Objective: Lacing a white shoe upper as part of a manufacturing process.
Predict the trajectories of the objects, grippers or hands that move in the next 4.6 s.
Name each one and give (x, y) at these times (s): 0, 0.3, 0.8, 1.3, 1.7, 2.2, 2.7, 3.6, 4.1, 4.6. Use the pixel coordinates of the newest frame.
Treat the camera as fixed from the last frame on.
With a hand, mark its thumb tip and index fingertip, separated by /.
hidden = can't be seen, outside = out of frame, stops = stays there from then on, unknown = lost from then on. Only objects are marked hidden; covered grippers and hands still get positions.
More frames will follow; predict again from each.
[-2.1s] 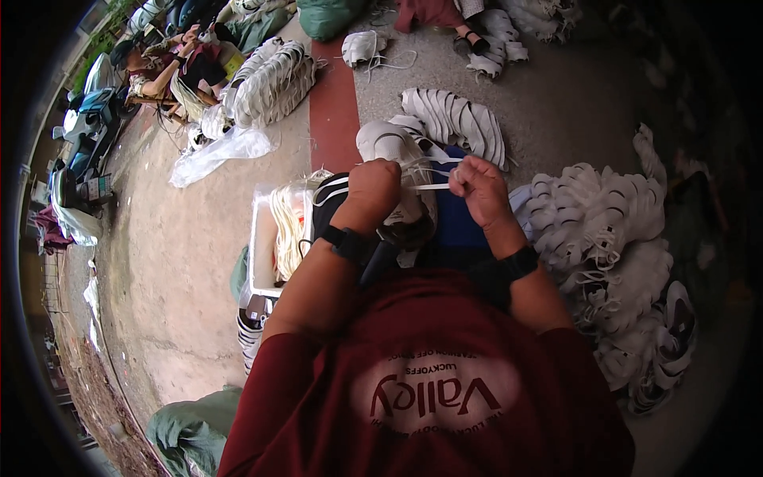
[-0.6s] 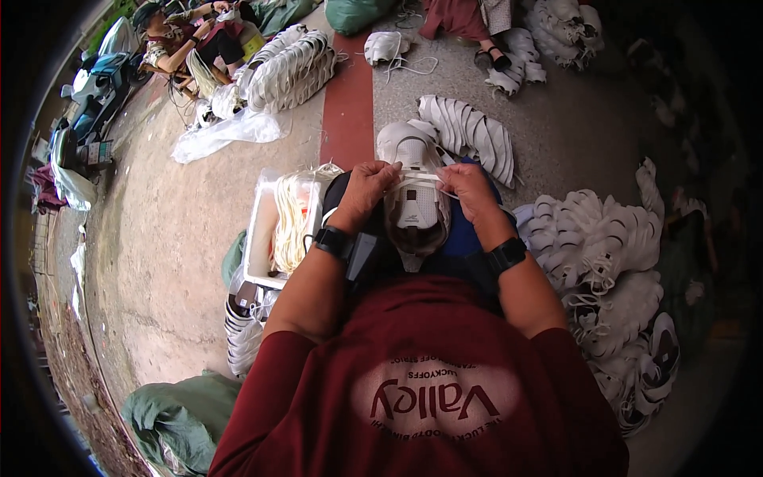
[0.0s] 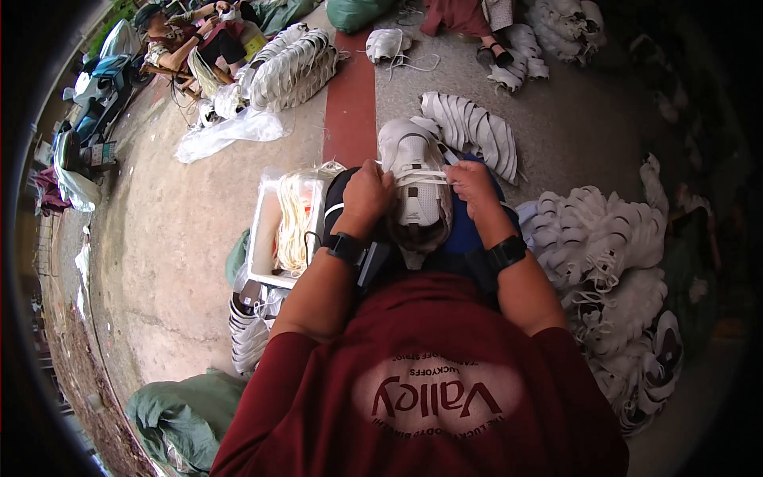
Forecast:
left hand: (387, 175)/(378, 177) (321, 185)/(320, 185) (393, 186)/(390, 180) (402, 178)/(397, 175) (401, 179)/(395, 175) (361, 192)/(359, 190) (232, 267)/(232, 267) (394, 183)/(390, 187) stops
right hand: (445, 172)/(449, 177) (518, 179)/(525, 174) (446, 184)/(449, 170) (425, 183)/(426, 175) (420, 185)/(426, 182) (459, 179)/(463, 180) (611, 208)/(611, 210) (442, 178)/(449, 185) (445, 176)/(448, 180) (438, 176)/(446, 179)

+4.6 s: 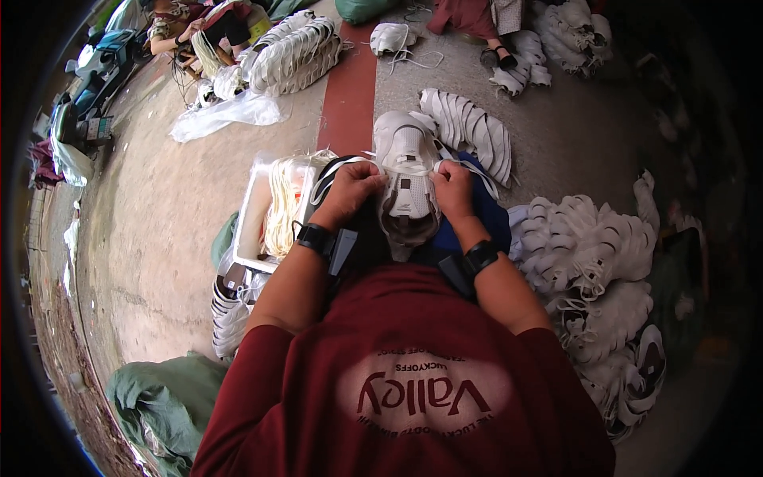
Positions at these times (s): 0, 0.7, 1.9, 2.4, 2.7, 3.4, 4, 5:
white shoelace: (408, 169) (411, 170) (453, 166) (417, 167) (411, 172) (405, 165) (415, 167) (411, 169)
left hand: (383, 178)/(380, 182) (393, 176)/(386, 178) (382, 177)/(380, 176) (394, 180)/(388, 180) (384, 185)/(380, 182) (388, 177)/(387, 179) (417, 190)/(423, 177) (400, 194)/(396, 191)
right hand: (432, 171)/(439, 175) (432, 175)/(439, 179) (395, 198)/(403, 192) outside outside (399, 181)/(403, 181) (441, 184)/(445, 186) (421, 194)/(420, 194)

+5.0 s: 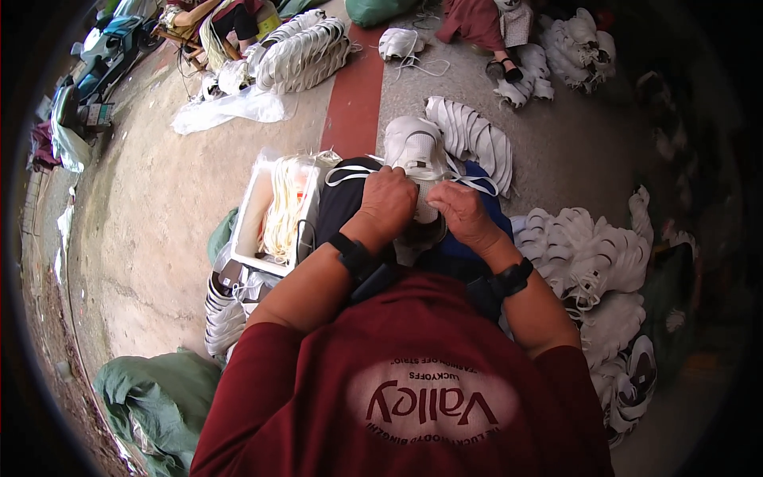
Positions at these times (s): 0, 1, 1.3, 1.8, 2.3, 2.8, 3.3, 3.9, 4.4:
white shoe upper: (416, 179) (404, 182) (406, 182) (407, 183) (409, 183) (405, 182) (400, 178) (408, 182) (416, 174)
right hand: (432, 199)/(431, 199) (450, 203)/(445, 203) (451, 205)/(446, 205) (450, 206)/(445, 205) (436, 191)/(434, 191) (419, 191)/(416, 187) (412, 185)/(413, 187) (440, 175)/(444, 180) (452, 175)/(452, 170)

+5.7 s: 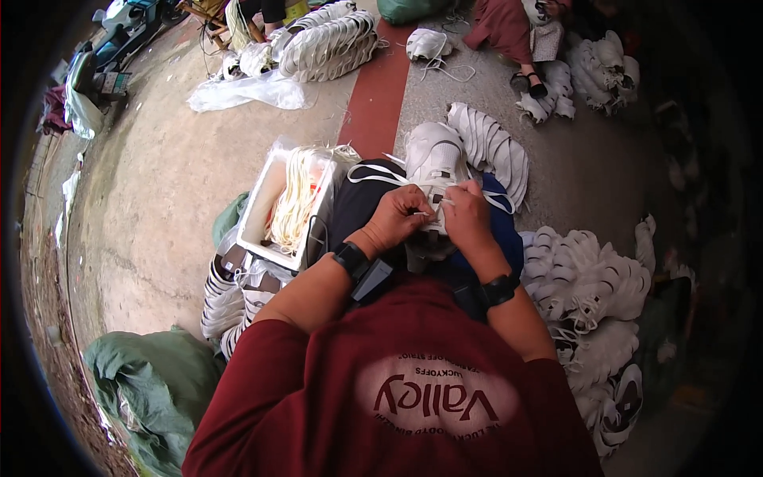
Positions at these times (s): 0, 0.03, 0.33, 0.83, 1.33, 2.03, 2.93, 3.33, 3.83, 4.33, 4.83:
white shoe upper: (434, 191) (434, 190) (432, 189) (434, 188) (412, 179) (430, 191) (430, 189) (435, 190) stops
left hand: (429, 217)/(429, 214) (430, 218)/(429, 214) (427, 215)/(426, 211) (433, 196)/(429, 190) (393, 182)/(390, 181) (220, 185)/(224, 195) (417, 181)/(410, 176) (403, 173)/(401, 168) (405, 168)/(412, 164) (421, 200)/(415, 184) (398, 217)/(388, 207)
right hand: (446, 199)/(448, 199) (448, 200)/(450, 200) (447, 201)/(448, 201) (446, 203)/(446, 196) (425, 198)/(427, 193) (558, 244)/(558, 244) (461, 175)/(455, 185) (467, 194)/(471, 202) (470, 214)/(477, 217) (541, 233)/(544, 236) (510, 231)/(516, 217)

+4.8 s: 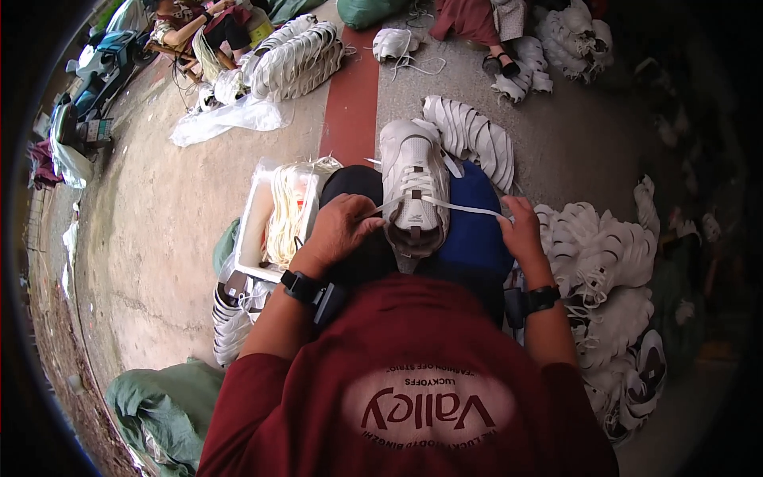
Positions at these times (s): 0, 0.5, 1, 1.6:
left hand: (378, 220)/(367, 212) (399, 190)/(396, 182) (405, 182)/(399, 177) (404, 204)/(397, 193)
right hand: (497, 216)/(501, 200) (439, 200)/(446, 187) (445, 186)/(449, 184) (441, 198)/(438, 184)

